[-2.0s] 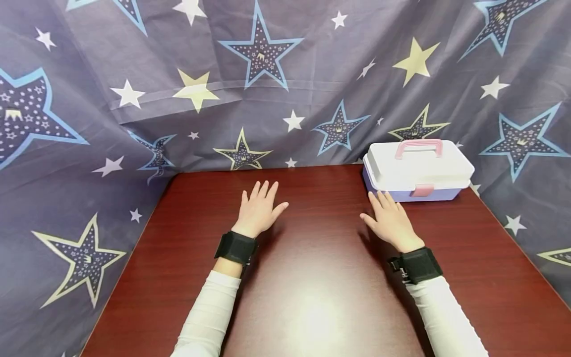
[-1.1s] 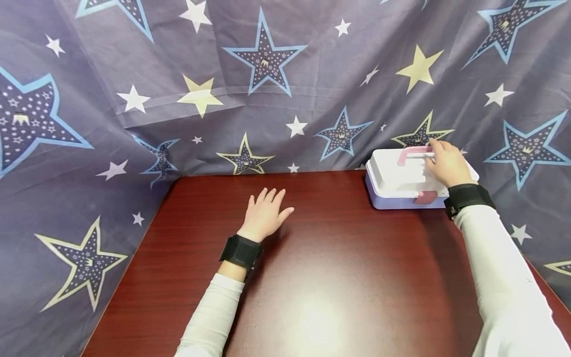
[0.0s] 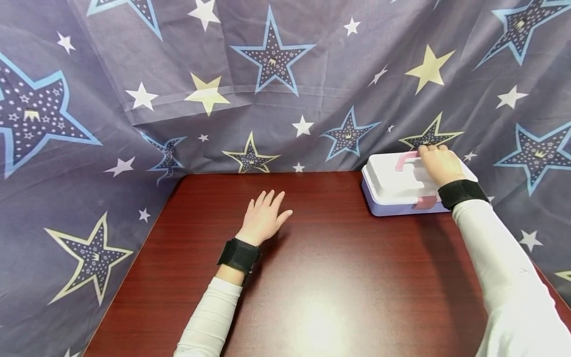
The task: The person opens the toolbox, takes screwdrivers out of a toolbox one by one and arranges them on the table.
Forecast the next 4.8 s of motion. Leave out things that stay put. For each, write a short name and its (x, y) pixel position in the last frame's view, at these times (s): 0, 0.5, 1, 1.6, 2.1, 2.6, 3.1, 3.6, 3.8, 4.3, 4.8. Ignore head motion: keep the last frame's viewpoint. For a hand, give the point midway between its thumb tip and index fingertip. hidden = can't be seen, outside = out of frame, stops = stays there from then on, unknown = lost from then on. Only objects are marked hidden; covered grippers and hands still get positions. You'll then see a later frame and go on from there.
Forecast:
white and lavender toolbox with pink handle: (417, 184) (377, 197) (339, 214) (309, 224) (309, 230) (313, 231) stops
left hand: (277, 201) (273, 202) (259, 196) (245, 198) unknown
right hand: (412, 155) (371, 167) (333, 178) (301, 188) (301, 194) (306, 200) (319, 204) (328, 213) (334, 209) (341, 226) (336, 227)

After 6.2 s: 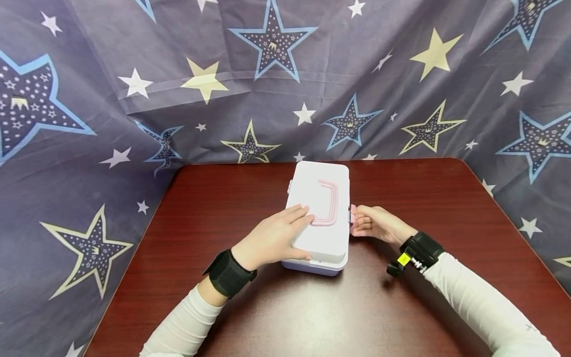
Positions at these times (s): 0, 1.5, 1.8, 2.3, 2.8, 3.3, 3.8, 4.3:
white and lavender toolbox with pink handle: (318, 217) (318, 218) (317, 218) (317, 218) (317, 219) (315, 215) (312, 216) (304, 215)
left hand: (301, 236) (301, 236) (304, 237) (338, 256) (334, 254) (328, 239) (293, 225) (229, 208)
right hand: (342, 214) (344, 220) (349, 219) (346, 227) (337, 228) stops

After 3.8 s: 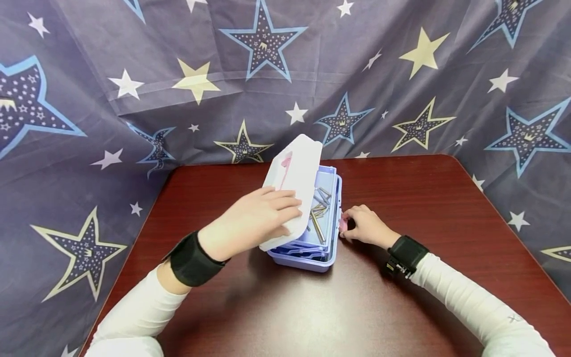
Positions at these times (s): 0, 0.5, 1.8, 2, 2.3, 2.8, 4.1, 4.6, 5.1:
white and lavender toolbox with pink handle: (305, 214) (297, 213) (301, 215) (308, 216) (316, 217) stops
yellow-handled screwdriver: hidden hidden (303, 202) (303, 202) (303, 202) (303, 202) (303, 202) (313, 204) (322, 199)
left hand: (285, 222) (221, 208) (223, 253) (230, 256) (237, 259) (222, 225) (219, 203) stops
right hand: (331, 227) (330, 227) (347, 220) (353, 219) (361, 218) (363, 183) (309, 189) (309, 189) (313, 181)

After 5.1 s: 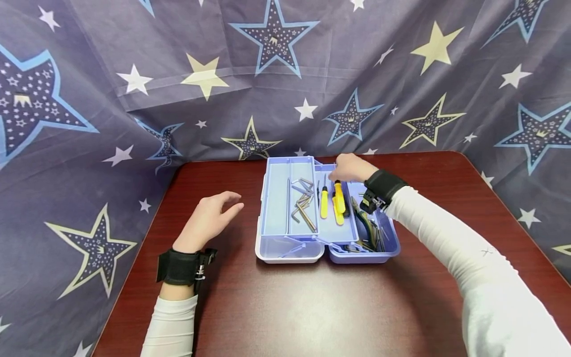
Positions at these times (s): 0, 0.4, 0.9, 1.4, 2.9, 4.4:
yellow-handled screwdriver: (340, 196) (387, 188) (423, 209) (417, 226) stops
yellow-handled screwdriver: (337, 209) (337, 209) (337, 209) (337, 209) (337, 209) (345, 196)
right hand: (324, 178) (370, 172) (401, 192) (398, 210) (338, 176) (329, 179)

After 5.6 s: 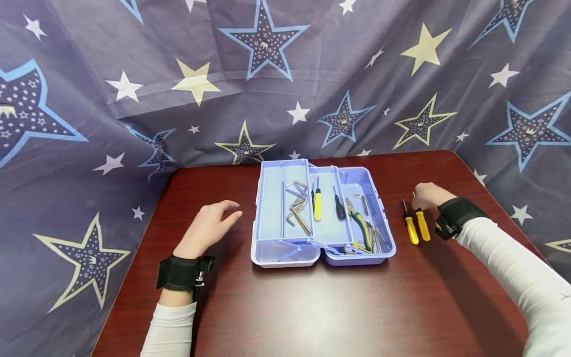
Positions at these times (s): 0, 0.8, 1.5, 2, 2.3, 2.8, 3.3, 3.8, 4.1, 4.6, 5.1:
yellow-handled screwdriver: (318, 203) (318, 203) (318, 203) (318, 203) (318, 203) (317, 204) (323, 206) (362, 181) (415, 181) (449, 216) (441, 232)
left hand: (230, 209) (229, 209) (229, 209) (236, 213) (242, 217) (247, 225) (247, 233) stops
right hand: (406, 205) (406, 215) (394, 192) (360, 176) (333, 177) (306, 186) (308, 189) (348, 169) (400, 169) (429, 204) (422, 219)

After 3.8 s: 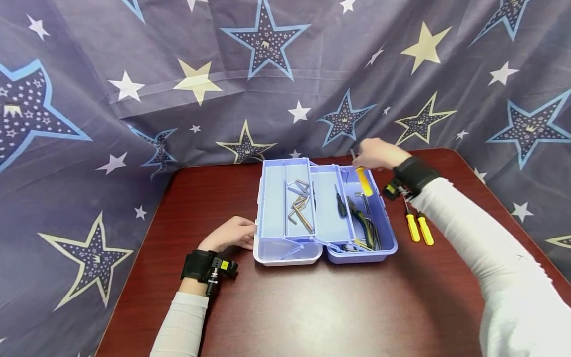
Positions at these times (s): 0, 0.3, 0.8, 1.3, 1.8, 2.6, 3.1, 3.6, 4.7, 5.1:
yellow-handled screwdriver: (363, 178) (415, 178) (448, 213) (440, 227) (431, 222) stops
small black screwdriver: (341, 205) (341, 205) (341, 205) (341, 205) (341, 205) (341, 205) (341, 207) (338, 209) (444, 208) (443, 223)
right hand: (349, 167) (400, 167) (430, 202) (423, 216) (420, 204) (344, 175) (324, 194) (322, 198) (428, 202) (430, 218)

